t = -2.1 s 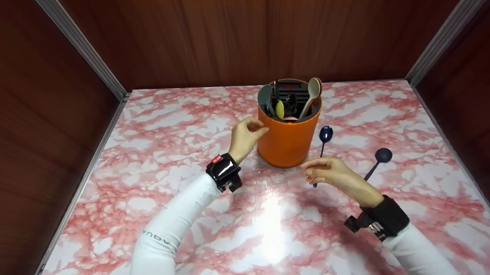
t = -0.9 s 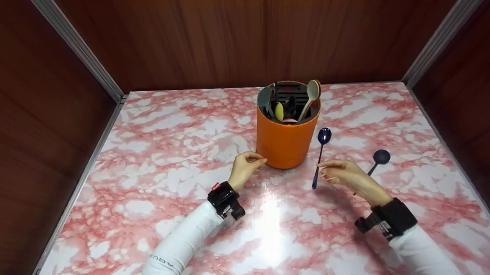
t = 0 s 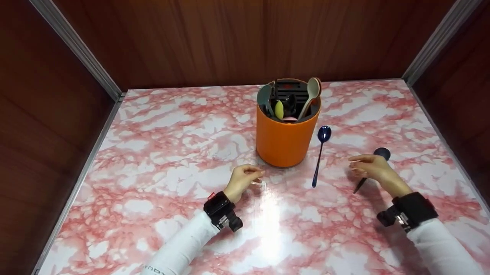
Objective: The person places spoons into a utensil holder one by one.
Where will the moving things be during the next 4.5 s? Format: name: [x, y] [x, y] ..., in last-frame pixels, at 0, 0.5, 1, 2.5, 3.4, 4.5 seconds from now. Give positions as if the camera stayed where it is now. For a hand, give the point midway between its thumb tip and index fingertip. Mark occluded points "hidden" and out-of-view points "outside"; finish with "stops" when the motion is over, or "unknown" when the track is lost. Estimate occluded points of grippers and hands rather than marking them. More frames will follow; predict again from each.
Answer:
matte navy plastic spoon: [371, 168] [371, 168] [372, 167] [363, 167] [329, 168] [314, 172]
left hand: [266, 169] [266, 173] [268, 176] [274, 178] [287, 182] [304, 189]
right hand: [352, 159] [371, 157] [375, 161] [367, 160] [333, 161] [316, 163]

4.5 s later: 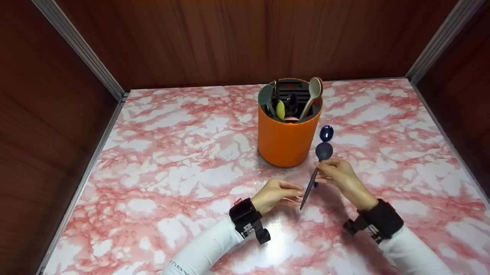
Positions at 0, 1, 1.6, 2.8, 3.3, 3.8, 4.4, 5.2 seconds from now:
matte navy plastic spoon: [315, 172] [317, 169] [322, 148] [325, 116] [327, 107] [328, 100] [335, 86] [332, 83]
left hand: [306, 189] [310, 191] [316, 172] [314, 146] [315, 139] [311, 140] [300, 147] [287, 162]
right hand: [318, 162] [321, 159] [328, 140] [329, 114] [331, 105] [334, 96] [341, 81] [337, 78]

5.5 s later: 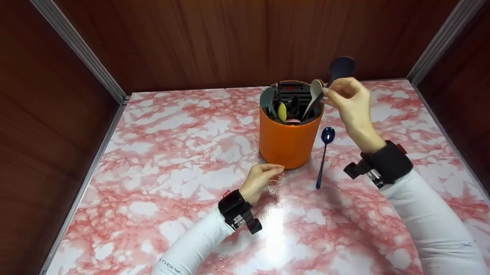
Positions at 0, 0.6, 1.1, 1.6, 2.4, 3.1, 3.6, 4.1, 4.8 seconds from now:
matte navy plastic spoon: [325, 89] [320, 99] [312, 106] stops
left hand: [287, 166] [287, 167] [286, 168] [287, 169] [288, 170] [290, 172] [289, 172] [294, 173] [310, 177]
right hand: [330, 86] [326, 96] [333, 101] [337, 120] [329, 154] [328, 156] [326, 157] [328, 155] [325, 147]

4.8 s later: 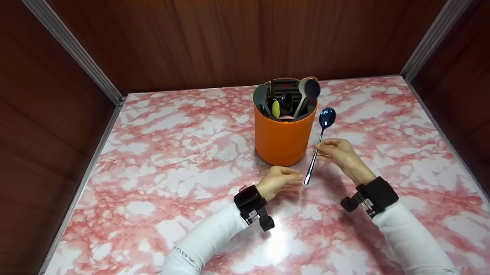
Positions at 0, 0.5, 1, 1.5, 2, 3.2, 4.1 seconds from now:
shiny blue metal spoon: [318, 145] [317, 144] [318, 142] [319, 137] [321, 131] [325, 97] [338, 68]
left hand: [306, 173] [312, 172] [315, 171] [315, 167] [316, 162] [312, 129] [299, 134]
right hand: [319, 143] [318, 142] [319, 139] [321, 135] [322, 129] [327, 96] [340, 68]

